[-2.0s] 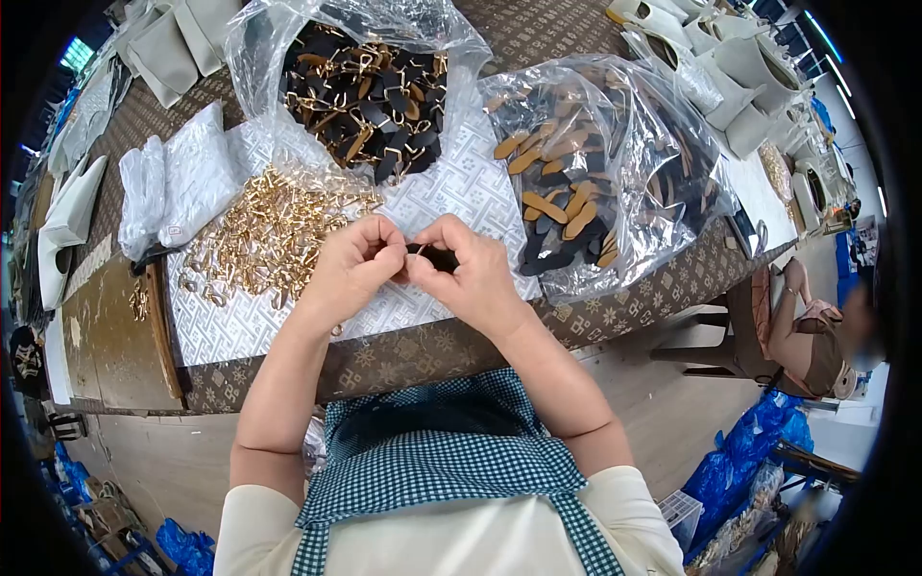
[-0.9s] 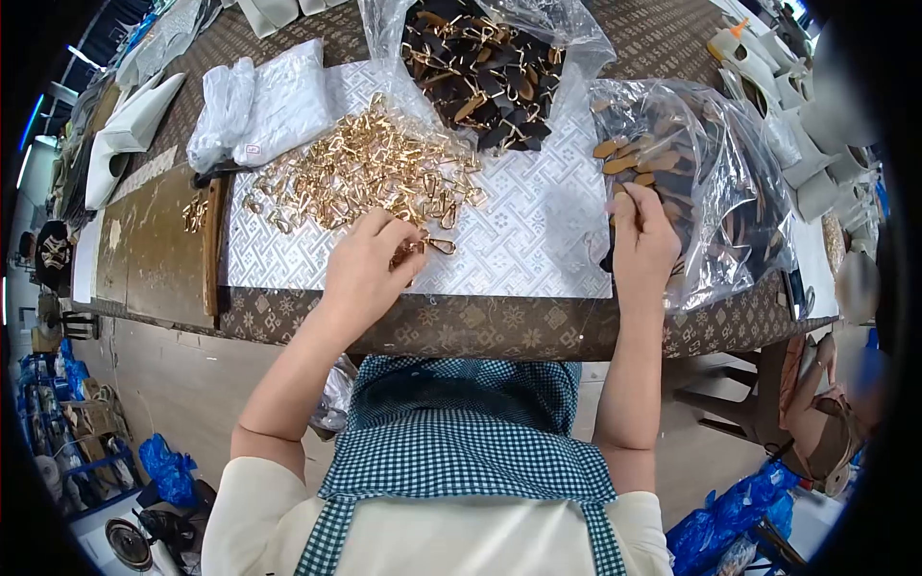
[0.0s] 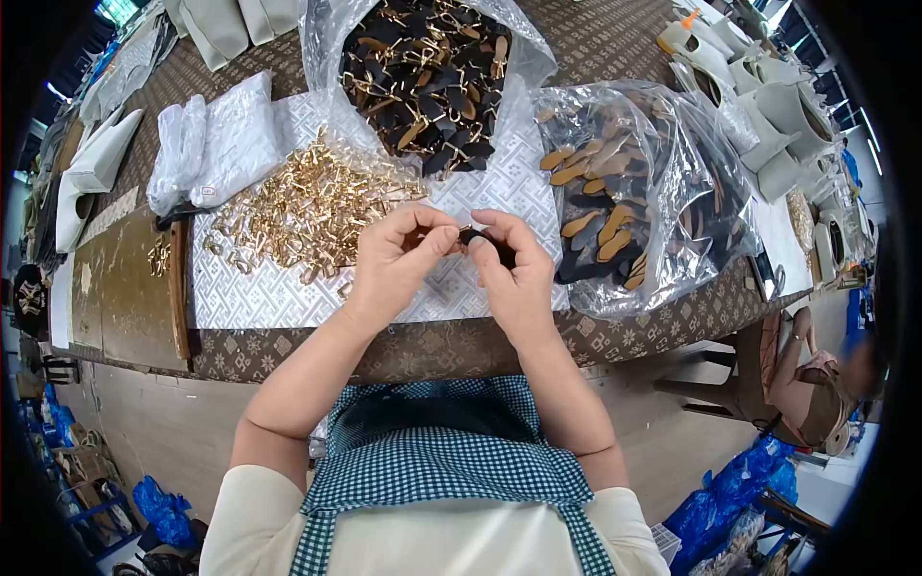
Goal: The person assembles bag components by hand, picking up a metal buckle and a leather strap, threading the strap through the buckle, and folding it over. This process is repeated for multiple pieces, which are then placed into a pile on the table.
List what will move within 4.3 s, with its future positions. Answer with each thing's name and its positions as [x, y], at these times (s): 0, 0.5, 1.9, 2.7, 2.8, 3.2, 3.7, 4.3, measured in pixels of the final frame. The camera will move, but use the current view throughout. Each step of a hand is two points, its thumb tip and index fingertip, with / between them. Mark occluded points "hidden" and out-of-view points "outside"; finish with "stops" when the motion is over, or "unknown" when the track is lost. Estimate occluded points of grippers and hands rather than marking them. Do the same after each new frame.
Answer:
black leather strap: hidden hidden [585, 240] [483, 235] [484, 236] [482, 247] [477, 264] [478, 257]
gold metal buckle: hidden hidden [350, 301] [460, 223] [464, 218] [464, 242] [457, 255] [471, 255]
left hand: [450, 233]/[453, 229] [450, 249]/[441, 256] [350, 300]/[338, 281] [449, 209]/[451, 203] [449, 213]/[457, 207] [456, 240]/[456, 237] [450, 248]/[445, 255] [451, 245]/[448, 254]
right hand: [475, 246]/[476, 222] [456, 268]/[454, 239] [583, 234]/[591, 227] [477, 239]/[479, 225] [474, 236]/[480, 217] [470, 251]/[468, 230] [451, 265]/[461, 242] [467, 264]/[474, 245]

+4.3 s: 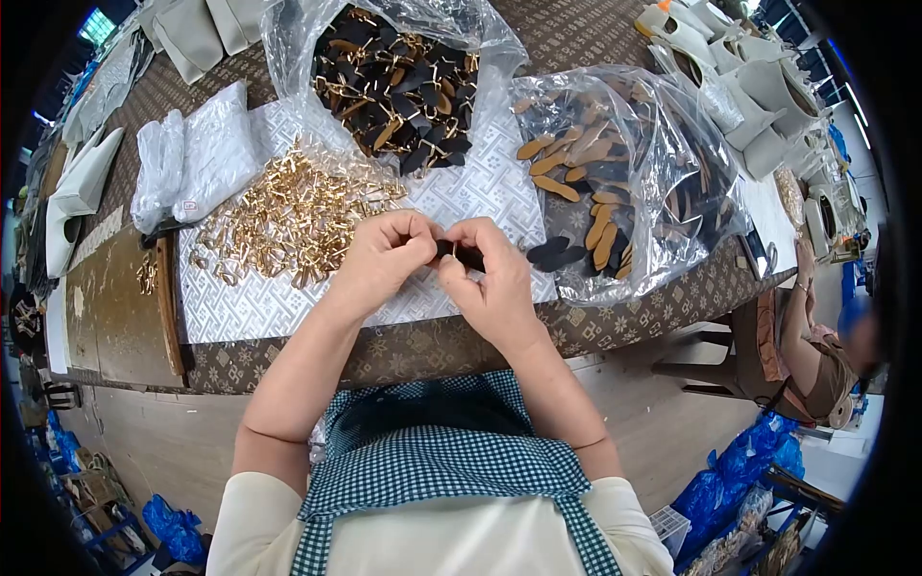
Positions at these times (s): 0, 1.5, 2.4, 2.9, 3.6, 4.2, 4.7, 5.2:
black leather strap: [460, 253] [434, 138] hidden hidden hidden hidden hidden hidden
gold metal buckle: [452, 252] [433, 144] hidden hidden hidden hidden hidden hidden
black leather strap: hidden [552, 252] [449, 261] [461, 255] [454, 270] [437, 209] hidden hidden
gold metal buckle: hidden hidden [406, 250] [434, 248] [439, 264] [438, 210] hidden hidden
black leather strap: hidden hidden [561, 262] [561, 262] [561, 262] [566, 263] [569, 264] [460, 244]
left hand: [431, 243]/[429, 253] [391, 138]/[399, 142] [387, 257]/[379, 244] [423, 236]/[430, 235] [422, 255]/[422, 261] [401, 191]/[404, 200] [385, 230]/[382, 213] [402, 235]/[396, 224]
right hand: [449, 261]/[455, 242] [527, 241]/[525, 213] [444, 256]/[452, 245] [447, 252]/[455, 241] [437, 269]/[447, 250] [494, 257]/[511, 212] [568, 264]/[574, 257] [452, 251]/[460, 243]

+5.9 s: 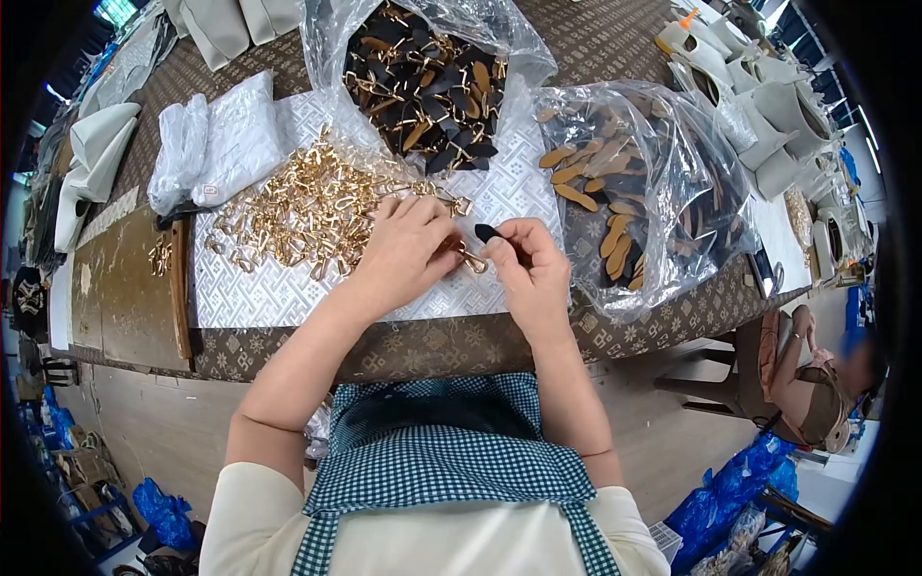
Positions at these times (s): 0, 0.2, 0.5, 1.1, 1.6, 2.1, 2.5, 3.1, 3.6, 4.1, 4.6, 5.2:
black leather strap: [497, 239] [493, 242] [483, 258] [478, 262] [478, 268] hidden hidden hidden hidden hidden hidden hidden
gold metal buckle: [470, 259] [456, 248] [448, 250] [455, 253] [469, 261] hidden hidden hidden hidden hidden hidden hidden
black leather strap: hidden hidden hidden hidden hidden hidden [560, 207] [496, 246] [494, 266] [487, 242] hidden hidden
gold metal buckle: hidden hidden hidden hidden hidden hidden [462, 212] [483, 242] [475, 256] [488, 240] hidden hidden
left hand: [451, 255]/[452, 240] [450, 245]/[442, 234] [451, 234]/[443, 243] [450, 250]/[448, 250] [445, 252]/[445, 255] [417, 129]/[413, 95] [460, 216]/[451, 205] [472, 245]/[470, 235] [471, 248]/[461, 250] [464, 219]/[460, 226] [429, 222]/[433, 198] [420, 242]/[410, 231]
right hand: [493, 241]/[497, 238] [492, 244]/[495, 238] [477, 255]/[482, 245] [460, 268]/[466, 242] [467, 269]/[473, 246] [574, 204]/[579, 182] [571, 207]/[574, 200] [492, 247]/[489, 228] [463, 268]/[485, 248] [484, 249]/[493, 227] [569, 194]/[565, 182] [495, 234]/[494, 224]

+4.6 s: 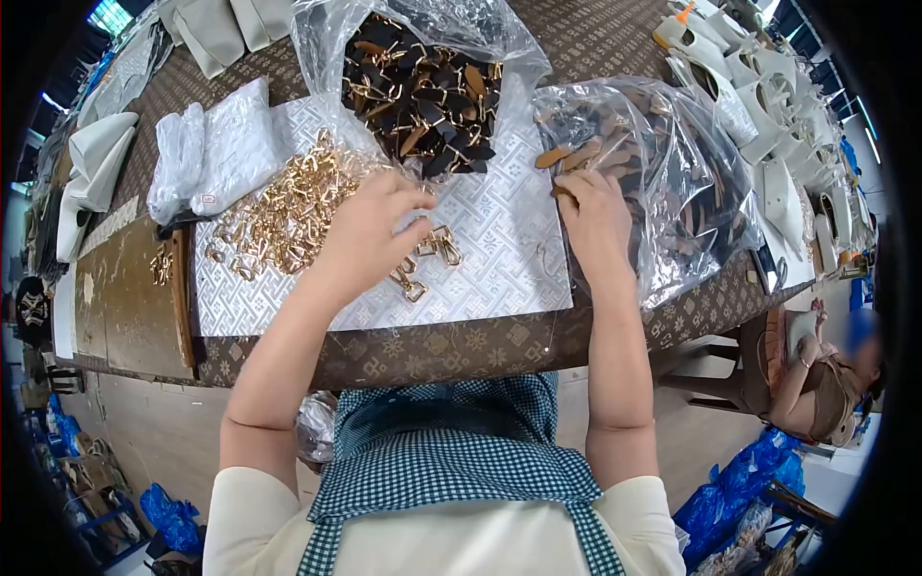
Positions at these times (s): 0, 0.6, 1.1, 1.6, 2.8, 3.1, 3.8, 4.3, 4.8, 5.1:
black leather strap: hidden [492, 231] [476, 254] [479, 269] hidden hidden hidden hidden hidden hidden
gold metal buckle: hidden [418, 239] [458, 252] [457, 265] hidden hidden hidden hidden hidden hidden
black and tan leather strap: hidden hidden hidden hidden [608, 232] [592, 220] [569, 233] [484, 252] [484, 268] [477, 271]
gold metal buckle: [444, 246] [444, 246] [444, 246] [444, 246] [444, 246] [464, 262] [460, 241] [456, 245] [463, 262] [467, 269]
left hand: [427, 227]/[430, 203] [418, 248]/[408, 236] [448, 260]/[444, 246] [450, 265]/[444, 268] [405, 259]/[402, 233] [451, 273]/[450, 243] [443, 232]/[450, 222] [449, 241]/[461, 234] [455, 257]/[449, 263] [450, 261]/[447, 267]
right hand: [568, 195]/[564, 182] [493, 238]/[492, 228] [466, 264]/[469, 244] [448, 284]/[462, 255] [601, 237]/[620, 229] [588, 224]/[607, 211] [567, 237]/[574, 228] [477, 257]/[483, 230] [457, 277]/[468, 248] [454, 278]/[466, 255]

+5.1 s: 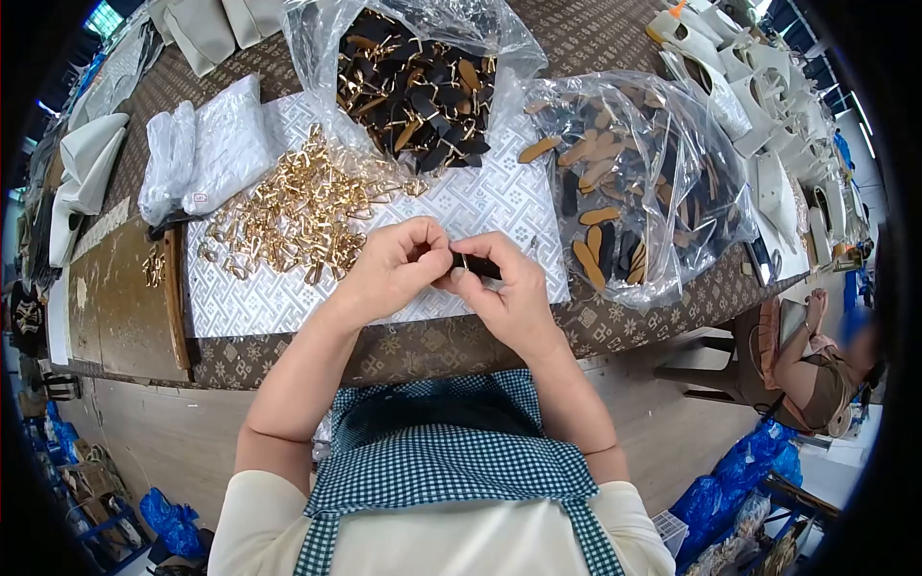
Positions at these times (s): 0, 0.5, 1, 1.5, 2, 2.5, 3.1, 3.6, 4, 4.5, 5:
black and tan leather strap: [474, 265] [458, 196] hidden hidden hidden hidden hidden hidden hidden hidden hidden
gold metal buckle: [464, 264] [458, 196] hidden hidden hidden hidden hidden hidden hidden hidden hidden
black leather strap: hidden hidden hidden [581, 208] [488, 242] [480, 255] [480, 255] hidden hidden hidden hidden
gold metal buckle: hidden hidden [392, 255] [455, 217] [461, 233] [461, 246] [479, 252] hidden hidden hidden hidden
black leather strap: hidden hidden hidden hidden hidden hidden hidden [601, 255] [584, 237] [489, 274] [488, 288]
gold metal buckle: hidden [403, 282] [403, 282] [403, 282] [403, 282] [403, 282] [403, 282] [403, 282] [402, 277] [477, 272] [468, 279]
left hand: [446, 256]/[443, 262] [423, 185]/[420, 195] [380, 257]/[376, 237] [438, 204]/[442, 196] [457, 225]/[468, 216] [456, 237]/[451, 244] [452, 234]/[449, 243] [381, 140]/[378, 119] [393, 282]/[395, 266] [461, 282]/[461, 265] [460, 271]/[454, 278]
right hand: [450, 272]/[462, 250] [531, 213]/[540, 200] [569, 201]/[580, 189] [566, 199]/[577, 200] [481, 242]/[490, 227] [457, 259]/[467, 234] [473, 255]/[483, 242] [582, 251]/[596, 240] [594, 239]/[594, 234] [488, 273]/[481, 250] [457, 295]/[475, 265]

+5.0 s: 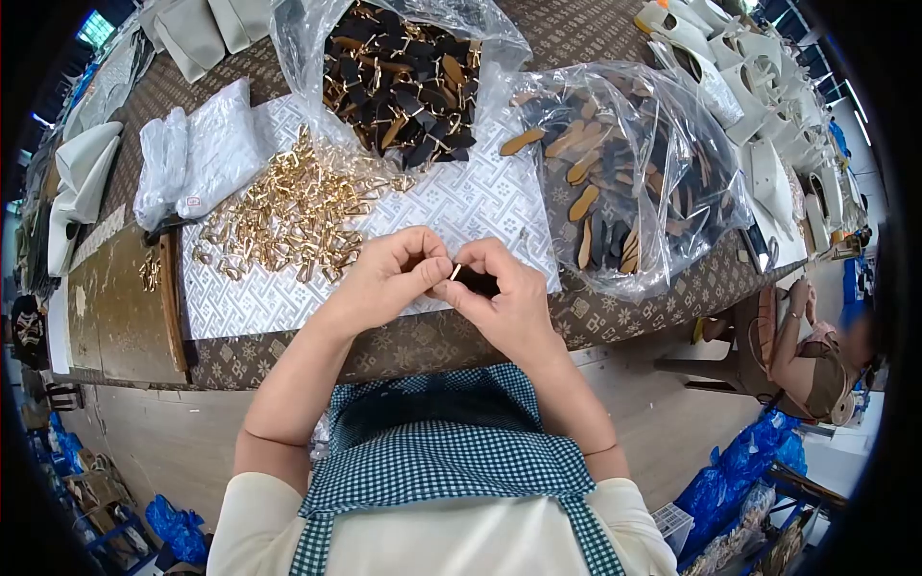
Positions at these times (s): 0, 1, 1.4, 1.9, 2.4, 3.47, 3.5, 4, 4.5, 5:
black leather strap: [475, 279] [383, 109] hidden hidden hidden hidden hidden hidden hidden hidden
gold metal buckle: [454, 271] [393, 111] hidden hidden hidden hidden hidden hidden hidden hidden
black leather strap: hidden hidden [599, 229] [545, 228] [449, 244] [461, 263] [461, 263] [391, 129] hidden hidden
gold metal buckle: hidden hidden [337, 250] [392, 222] [419, 236] [446, 258] [443, 257] hidden hidden hidden
black leather strap: hidden hidden hidden hidden hidden hidden hidden hidden [570, 215] [471, 244]
gold metal buckle: hidden hidden hidden hidden hidden hidden hidden [401, 250] [406, 250] [441, 237]
left hand: [447, 264]/[441, 271] [343, 108]/[367, 99] [337, 258]/[323, 235] [387, 234]/[384, 221] [415, 213]/[418, 212] [430, 242]/[429, 250] [430, 242]/[430, 248] [371, 132]/[372, 112] [395, 258]/[384, 244] [437, 228]/[447, 221]
right hand: [445, 287]/[462, 257] [573, 227]/[586, 213] [589, 228]/[602, 223] [538, 233]/[548, 226] [444, 247]/[445, 223] [429, 267]/[451, 246] [431, 266]/[453, 247] [550, 224]/[568, 210] [578, 221]/[580, 218] [467, 244]/[475, 229]

